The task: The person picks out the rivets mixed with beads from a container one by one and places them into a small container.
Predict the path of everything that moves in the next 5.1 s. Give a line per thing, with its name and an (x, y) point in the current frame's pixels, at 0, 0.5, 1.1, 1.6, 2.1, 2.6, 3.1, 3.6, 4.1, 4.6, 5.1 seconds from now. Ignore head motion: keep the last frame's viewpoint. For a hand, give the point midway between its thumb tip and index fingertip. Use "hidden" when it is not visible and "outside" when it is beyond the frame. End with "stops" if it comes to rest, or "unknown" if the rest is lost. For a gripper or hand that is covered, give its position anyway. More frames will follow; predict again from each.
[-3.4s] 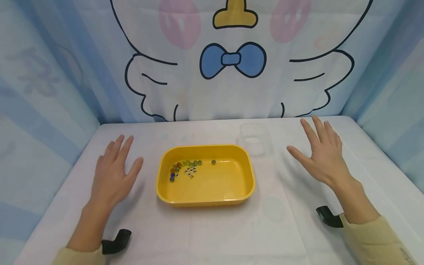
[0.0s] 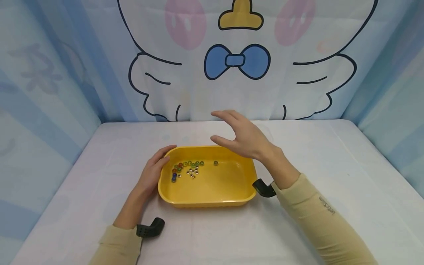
small silver rivet: (193, 177) (193, 177) (193, 177) (193, 177) (193, 177) hidden hidden hidden (192, 176) (191, 172) (190, 167)
right hand: (214, 127) (202, 134) (192, 146) (190, 158) (191, 169) (193, 175) (194, 178) (195, 179) (195, 178) (193, 173) (192, 167)

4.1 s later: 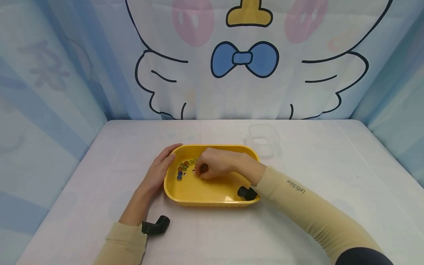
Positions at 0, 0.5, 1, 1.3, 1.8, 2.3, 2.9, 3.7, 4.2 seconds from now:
small silver rivet: (197, 175) (196, 171) (196, 166) (197, 162) (200, 154) (207, 148) (223, 137) (243, 133) (255, 131)
right hand: (201, 177) (199, 172) (198, 166) (199, 161) (201, 154) (208, 148) (224, 139) (245, 133) (256, 131)

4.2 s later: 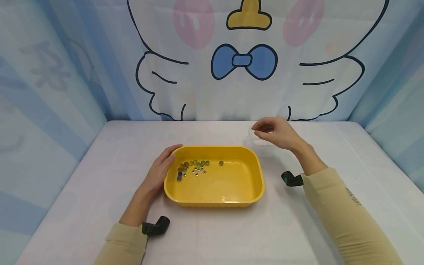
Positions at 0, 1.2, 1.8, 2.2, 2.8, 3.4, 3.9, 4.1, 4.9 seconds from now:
right hand: (255, 132) (260, 128) (252, 125) (245, 123) (229, 122) (213, 131) (205, 140) (204, 144) (200, 159)

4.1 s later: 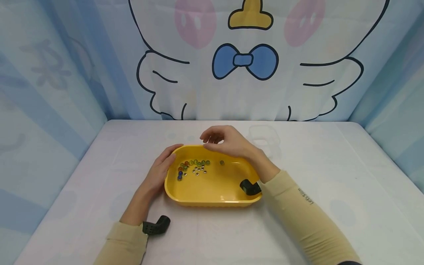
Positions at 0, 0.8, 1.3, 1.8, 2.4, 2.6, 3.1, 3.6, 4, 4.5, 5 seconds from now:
small silver rivet: (205, 172) (205, 172) (205, 172) (205, 173) (204, 174) (204, 175) (204, 174) (204, 168) (206, 161) (208, 151) (213, 143)
right hand: (204, 143) (201, 158) (204, 167) (206, 172) (205, 175) (207, 175) (207, 174) (207, 168) (208, 160) (210, 151) (215, 143)

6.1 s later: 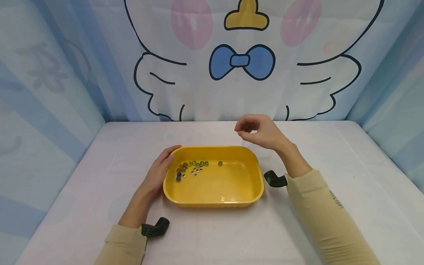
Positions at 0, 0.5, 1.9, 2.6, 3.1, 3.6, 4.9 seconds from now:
small silver rivet: (237, 132) (249, 132) (257, 134) hidden hidden hidden hidden
right hand: (238, 133) (250, 132) (258, 134) (250, 129) (242, 124) (229, 124) (203, 143)

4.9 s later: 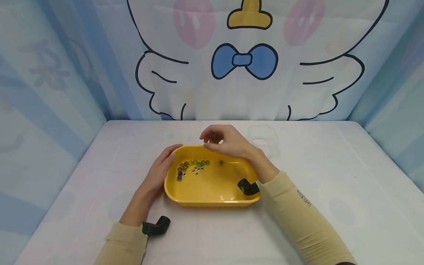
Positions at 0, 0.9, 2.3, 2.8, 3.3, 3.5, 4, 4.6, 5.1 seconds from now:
small silver rivet: (197, 174) (197, 174) (197, 174) (198, 175) (200, 174) (200, 172) (200, 164) (203, 156) (207, 146)
right hand: (205, 143) (200, 159) (198, 174) (200, 176) (203, 174) (203, 171) (203, 164) (205, 156) (208, 146)

